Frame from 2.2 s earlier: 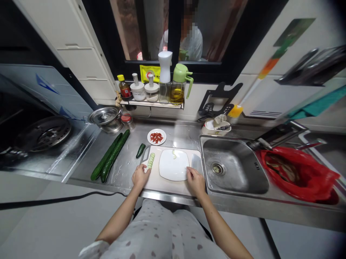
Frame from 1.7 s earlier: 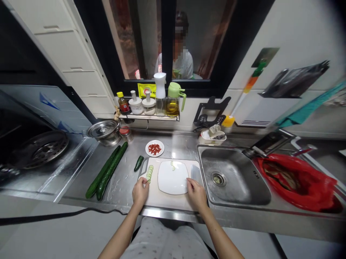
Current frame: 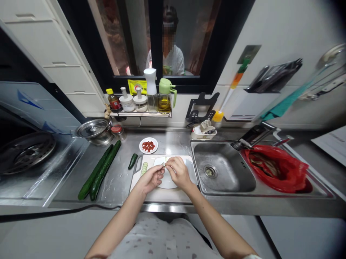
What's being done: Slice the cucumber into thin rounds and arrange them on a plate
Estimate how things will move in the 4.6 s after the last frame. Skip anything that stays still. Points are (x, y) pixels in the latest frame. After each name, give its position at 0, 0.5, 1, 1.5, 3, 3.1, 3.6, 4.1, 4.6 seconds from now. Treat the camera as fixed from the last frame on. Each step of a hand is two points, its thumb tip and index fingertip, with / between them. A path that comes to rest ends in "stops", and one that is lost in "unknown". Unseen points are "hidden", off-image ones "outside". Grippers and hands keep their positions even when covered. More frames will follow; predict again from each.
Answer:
thin cucumber slice: (164, 165) (162, 163) (162, 164) (163, 160) (166, 158) (166, 158) (166, 159) stops
left hand: (163, 165)/(164, 168) (164, 167)/(162, 169) (164, 167)/(163, 166) (165, 164)/(163, 157) (165, 162)/(164, 161) stops
right hand: (167, 166)/(164, 165) (166, 169)/(164, 170) (165, 166)/(166, 170) (166, 162)/(168, 166) (170, 159)/(168, 160) (170, 159)/(168, 160) (169, 159)/(168, 159) (170, 160)/(169, 160) (172, 158)/(173, 158)

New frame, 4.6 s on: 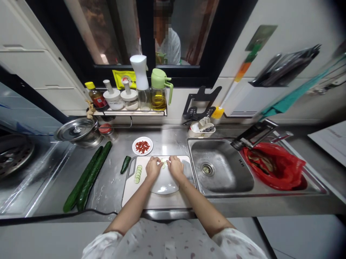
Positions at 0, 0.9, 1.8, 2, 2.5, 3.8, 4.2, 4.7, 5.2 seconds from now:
thin cucumber slice: hidden (137, 181) (137, 181) (137, 181) (137, 181) hidden (160, 181) (159, 178) (159, 168)
left hand: (162, 162)/(160, 162) (162, 162)/(160, 163) (162, 162)/(160, 163) (160, 160)/(159, 161) (135, 172)/(134, 171) unknown
right hand: (168, 160)/(169, 160) (168, 161)/(169, 160) (172, 162)/(171, 162) (174, 164)/(172, 163) (188, 173)/(188, 169) (182, 180)/(181, 177) (164, 178)/(163, 177) (161, 174)/(162, 176) (164, 167)/(163, 168)

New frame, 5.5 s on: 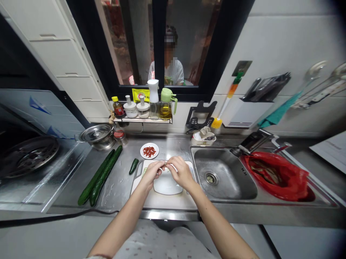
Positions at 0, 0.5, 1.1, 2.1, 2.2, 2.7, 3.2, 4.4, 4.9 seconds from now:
thin cucumber slice: (165, 165) (163, 160) (166, 157) (175, 179) (175, 179) (175, 178) stops
left hand: (165, 160)/(165, 167) (166, 161)/(163, 164) (167, 160)/(165, 160) (176, 178)/(174, 180) (175, 179)/(174, 180) (173, 178)/(172, 178) (174, 177)/(174, 175) stops
right hand: (168, 165)/(166, 165) (167, 165)/(165, 162) (168, 160)/(168, 164) (177, 178)/(176, 180) (177, 178)/(176, 179) (179, 180)/(177, 178) (177, 183)/(178, 183) (179, 181)/(179, 181) (179, 181)/(179, 181)

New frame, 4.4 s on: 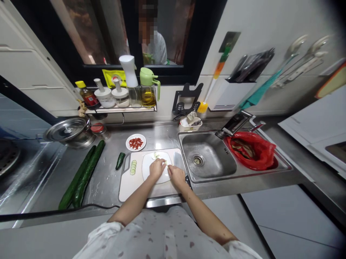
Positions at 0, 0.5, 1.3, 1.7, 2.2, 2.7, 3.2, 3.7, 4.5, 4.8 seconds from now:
thin cucumber slice: (132, 173) (132, 173) (132, 173) (132, 173) (132, 173) (132, 173) (131, 172) (137, 170) (150, 166) (152, 163)
left hand: (165, 164)/(165, 161) (165, 164)/(165, 161) (162, 164)/(163, 160) (146, 170)/(146, 167) (127, 176)/(126, 173) (132, 172)/(129, 171) (133, 172)/(128, 171) unknown
right hand: (169, 169)/(169, 169) (169, 169)/(169, 169) (173, 167)/(172, 165) (181, 169)/(180, 166) (176, 170)/(174, 167) (175, 171)/(173, 169) (173, 172)/(172, 169) (168, 169)/(166, 166) (154, 164)/(152, 164) (155, 164)/(152, 164)

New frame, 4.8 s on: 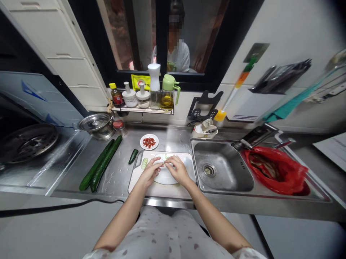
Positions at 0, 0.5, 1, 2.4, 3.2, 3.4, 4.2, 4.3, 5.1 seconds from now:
thin cucumber slice: (164, 163) (163, 159) (165, 158) (177, 166) stops
left hand: (163, 163)/(161, 157) (164, 161)/(159, 154) (166, 161)/(163, 155) (175, 169)/(174, 168) stops
right hand: (166, 164)/(164, 164) (166, 163)/(165, 165) (167, 162)/(168, 165) (178, 166)/(178, 166) (179, 165)/(180, 164) (183, 163)/(183, 163) (182, 167)/(183, 167) stops

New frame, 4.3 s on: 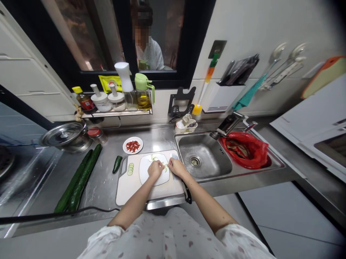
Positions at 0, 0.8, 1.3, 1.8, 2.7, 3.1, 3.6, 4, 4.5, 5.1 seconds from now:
thin cucumber slice: (130, 173) (130, 173) (130, 173) (130, 173) (130, 173) (130, 173) (133, 170) (144, 167) (146, 166) (146, 164)
left hand: (164, 166)/(161, 166) (164, 166)/(161, 166) (164, 165)/(162, 166) (163, 165)/(161, 167) (131, 173)/(130, 174) (130, 171)/(127, 172) (133, 167)/(132, 168) (143, 165)/(142, 162) (143, 163)/(145, 163) (146, 166)/(143, 159)
right hand: (168, 165)/(170, 164) (168, 166)/(170, 164) (168, 166)/(169, 165) (169, 166)/(170, 165) (175, 170)/(174, 170) (170, 171)/(170, 170) (170, 170)/(170, 170) (150, 165)/(150, 163) (150, 165)/(148, 166) (149, 169)/(147, 169)

